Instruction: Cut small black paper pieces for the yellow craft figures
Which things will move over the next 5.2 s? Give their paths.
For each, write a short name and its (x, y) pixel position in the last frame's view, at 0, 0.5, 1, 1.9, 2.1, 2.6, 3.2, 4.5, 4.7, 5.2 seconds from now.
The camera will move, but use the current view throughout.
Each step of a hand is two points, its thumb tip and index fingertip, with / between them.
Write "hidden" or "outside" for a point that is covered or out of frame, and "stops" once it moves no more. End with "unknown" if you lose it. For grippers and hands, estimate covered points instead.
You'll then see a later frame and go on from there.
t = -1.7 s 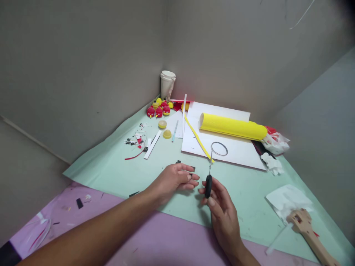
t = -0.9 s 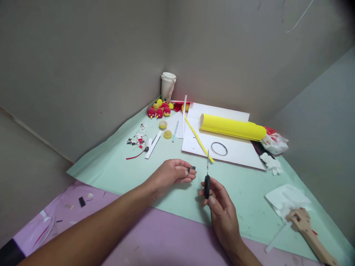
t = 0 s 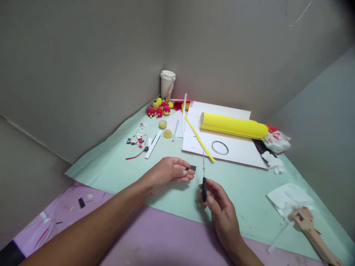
black-handled scissors: (204, 180) (201, 184) (199, 185) (195, 190) (195, 190) (196, 190) (197, 188) (203, 185) (204, 182) (206, 180)
left hand: (191, 171)/(190, 168) (190, 169)/(189, 169) (190, 166)/(187, 166) (191, 168)/(189, 172) (191, 169)/(189, 172) (192, 169)/(189, 172) (193, 168)/(190, 172) (189, 167)/(186, 169) (188, 168)/(186, 167) (186, 165)/(185, 166)
right hand: (207, 196)/(205, 182) (205, 197)/(202, 183) (200, 200)/(200, 182) (197, 204)/(195, 184) (197, 204)/(195, 184) (197, 204)/(195, 184) (199, 202)/(196, 184) (205, 196)/(202, 181) (207, 194)/(205, 179) (208, 190)/(205, 177)

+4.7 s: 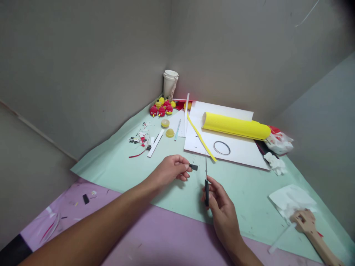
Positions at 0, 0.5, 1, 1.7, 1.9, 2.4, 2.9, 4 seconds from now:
black-handled scissors: (206, 181) (208, 179) (202, 184) (203, 185) (204, 185) (202, 188) stops
left hand: (190, 167)/(188, 166) (189, 163)/(187, 164) (189, 167)/(187, 164) (188, 165)/(186, 163) (187, 164)/(186, 162) (185, 161)/(186, 159) (186, 161)/(185, 161) (185, 163)/(185, 162)
right hand: (208, 193)/(207, 178) (210, 188)/(207, 176) (205, 192)/(200, 181) (205, 196)/(201, 180) (206, 196)/(202, 180) (207, 198)/(199, 186) (206, 198)/(198, 189) (206, 198)/(198, 189)

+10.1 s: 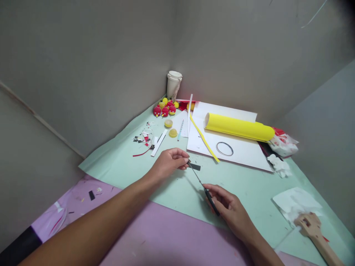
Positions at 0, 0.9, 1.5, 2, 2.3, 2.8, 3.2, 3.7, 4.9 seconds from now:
tiny black paper piece: (189, 162) (189, 163) (188, 161) (186, 157) (186, 157) (191, 160) (193, 162) (194, 163) (180, 137)
left hand: (190, 160)/(188, 158) (190, 161)/(189, 159) (189, 158)/(187, 157) (187, 156)/(185, 153) (187, 156)/(185, 154) (191, 159)/(188, 158) (193, 162)/(189, 159) (195, 165)/(192, 164) (182, 144)/(180, 145)
right hand: (210, 199)/(203, 187) (210, 198)/(202, 187) (210, 197)/(203, 187) (208, 202)/(200, 187) (207, 195)/(198, 191) (194, 163)/(192, 165) (196, 164)/(195, 166) (197, 166)/(196, 168) (205, 158)/(203, 162)

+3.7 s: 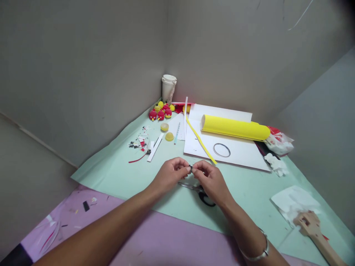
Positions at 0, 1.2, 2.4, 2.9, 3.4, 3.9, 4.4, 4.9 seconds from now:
tiny black paper piece: (191, 168) (176, 142) (168, 133) stops
left hand: (191, 169)/(189, 169) (178, 149)/(176, 149) (166, 133)/(166, 134) (166, 134)/(165, 135) (165, 135)/(166, 135) (167, 133)/(166, 135) stops
right hand: (194, 170)/(193, 172) (201, 162)/(200, 165) stops

